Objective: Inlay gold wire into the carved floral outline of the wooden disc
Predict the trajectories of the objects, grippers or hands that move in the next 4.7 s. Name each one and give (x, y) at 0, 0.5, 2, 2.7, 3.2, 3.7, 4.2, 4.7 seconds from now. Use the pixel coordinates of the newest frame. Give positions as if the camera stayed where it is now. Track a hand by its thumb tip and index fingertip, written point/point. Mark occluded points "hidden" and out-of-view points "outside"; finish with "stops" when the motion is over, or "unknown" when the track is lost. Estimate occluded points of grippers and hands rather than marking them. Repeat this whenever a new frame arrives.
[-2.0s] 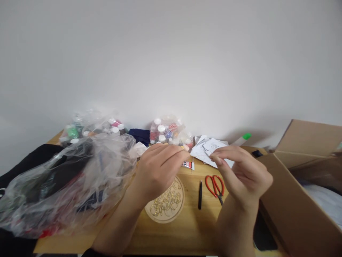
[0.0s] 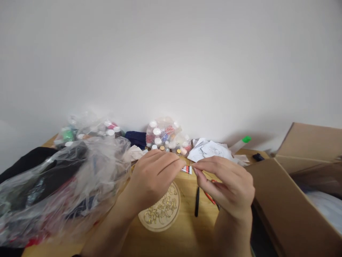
thin gold wire strand: (189, 163) (189, 158) (154, 222) (155, 223) (156, 219) (157, 218) (161, 222) (161, 224)
left hand: (179, 166)/(184, 167) (173, 163)/(178, 163) (190, 183)/(202, 182) (190, 187)/(201, 180) (189, 188)/(200, 182) (191, 189)/(200, 186) (187, 181)/(194, 179) (188, 185)/(199, 184)
right hand: (198, 167)/(193, 170) (206, 162)/(204, 165) (201, 168)/(199, 180) (200, 168)/(198, 181) (203, 168)/(199, 180) (203, 168)/(200, 181) (200, 176)/(202, 173) (200, 176)/(201, 175)

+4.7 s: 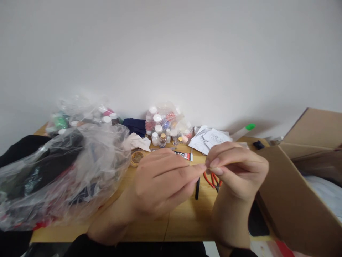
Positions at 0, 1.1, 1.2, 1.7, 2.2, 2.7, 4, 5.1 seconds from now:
thin gold wire strand: (169, 216) (201, 170) (202, 169) (222, 166) (230, 166) (236, 157) (252, 154) (252, 151)
left hand: (196, 175)/(211, 174) (198, 177)/(212, 176) (199, 177)/(211, 175) (201, 172)/(209, 171) (200, 177)/(208, 178) (190, 166)/(196, 167) (180, 159)/(192, 160) (182, 158)/(192, 158)
right hand: (209, 165)/(213, 165) (226, 165)/(227, 163) (229, 165)/(230, 163) (260, 152)/(260, 154) (267, 150)/(268, 149) (277, 146)/(277, 148) (304, 149)/(305, 149) (267, 154)/(258, 147)

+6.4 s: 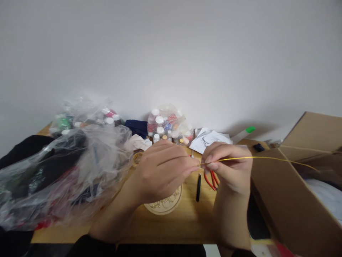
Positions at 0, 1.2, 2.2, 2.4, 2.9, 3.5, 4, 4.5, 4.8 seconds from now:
thin gold wire strand: (235, 158) (249, 155) (246, 155) (251, 154) (265, 153) (268, 151) (268, 152) (270, 154) (266, 147)
left hand: (193, 163)/(199, 168) (182, 156)/(188, 161) (188, 163)/(194, 168) (188, 163)/(192, 168) (188, 164)/(191, 170) (186, 162)/(188, 167) (189, 166)/(189, 174) (187, 164)/(186, 171) (186, 161)/(188, 166)
right hand: (206, 165)/(208, 162) (232, 157)/(233, 156) (252, 155)/(252, 154) (269, 153)/(265, 152) (298, 146)/(288, 149) (305, 142)/(290, 147) (306, 145)/(296, 148) (317, 144)/(300, 147) (302, 140)/(294, 142)

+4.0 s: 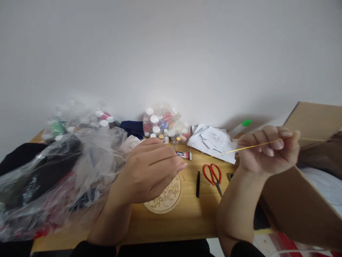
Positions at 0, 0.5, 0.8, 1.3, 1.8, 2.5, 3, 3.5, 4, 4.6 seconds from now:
thin gold wire strand: (259, 145) (261, 146) (257, 140) (240, 126) (217, 132) (123, 143) (122, 151) (120, 150) (162, 131) (158, 146)
left hand: (182, 164)/(182, 172) (180, 163)/(180, 169) (180, 159)/(182, 164) (160, 138)/(171, 136) (147, 134)/(157, 137) (185, 149)/(179, 123) (196, 150)/(191, 147) (190, 146)/(189, 146) (162, 130)/(154, 130) (118, 139)/(117, 139)
right hand: (297, 135)/(287, 138) (307, 133)/(291, 138) (292, 130)/(285, 133) (254, 129)/(256, 132) (241, 132)/(246, 133) (209, 139)/(211, 141) (192, 151)/(193, 152) (192, 149)/(193, 151) (211, 141)/(214, 145) (231, 157)/(234, 160)

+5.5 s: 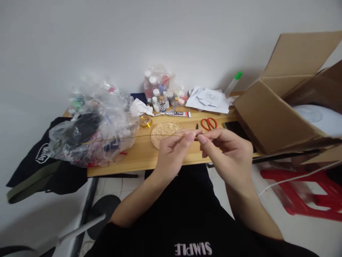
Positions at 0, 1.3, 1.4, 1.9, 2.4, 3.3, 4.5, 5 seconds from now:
thin gold wire strand: (142, 136) (150, 115) (149, 115) (150, 109) (147, 109) (152, 111) stops
left hand: (195, 134)/(203, 133) (196, 117)/(198, 116) (196, 117)/(198, 117) (193, 115)/(195, 120) (194, 117)/(194, 123) (196, 121)/(198, 122) (194, 122)/(195, 123) (194, 120)/(195, 123)
right hand: (199, 137)/(199, 141) (197, 119)/(197, 123) (197, 120)/(197, 123) (202, 120)/(200, 123) (199, 121)/(198, 126) (198, 122)/(198, 128) (197, 122)/(196, 129) (196, 122)/(196, 130)

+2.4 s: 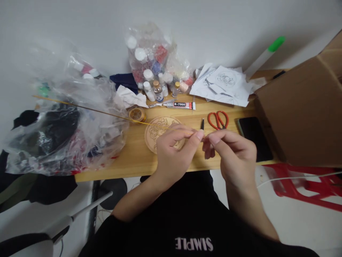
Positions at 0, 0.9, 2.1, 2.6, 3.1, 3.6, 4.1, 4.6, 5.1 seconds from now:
thin gold wire strand: (127, 119) (135, 120) (139, 114) (137, 115) (135, 116) (134, 116) (135, 116) (140, 120) (153, 126)
left hand: (202, 132)/(202, 143) (205, 137)/(208, 141) (202, 136)/(203, 139) (202, 134)/(202, 141) (199, 133)/(203, 140) (202, 135)/(201, 142) (203, 135)/(201, 143) (200, 135)/(200, 141) (195, 134)/(195, 141)
right hand: (210, 136)/(206, 145) (207, 139)/(206, 146) (206, 137)/(203, 147) (204, 137)/(203, 147) (205, 137)/(203, 147) (205, 137)/(204, 147) (207, 139)/(207, 148) (212, 139)/(212, 150) (216, 142)/(217, 152)

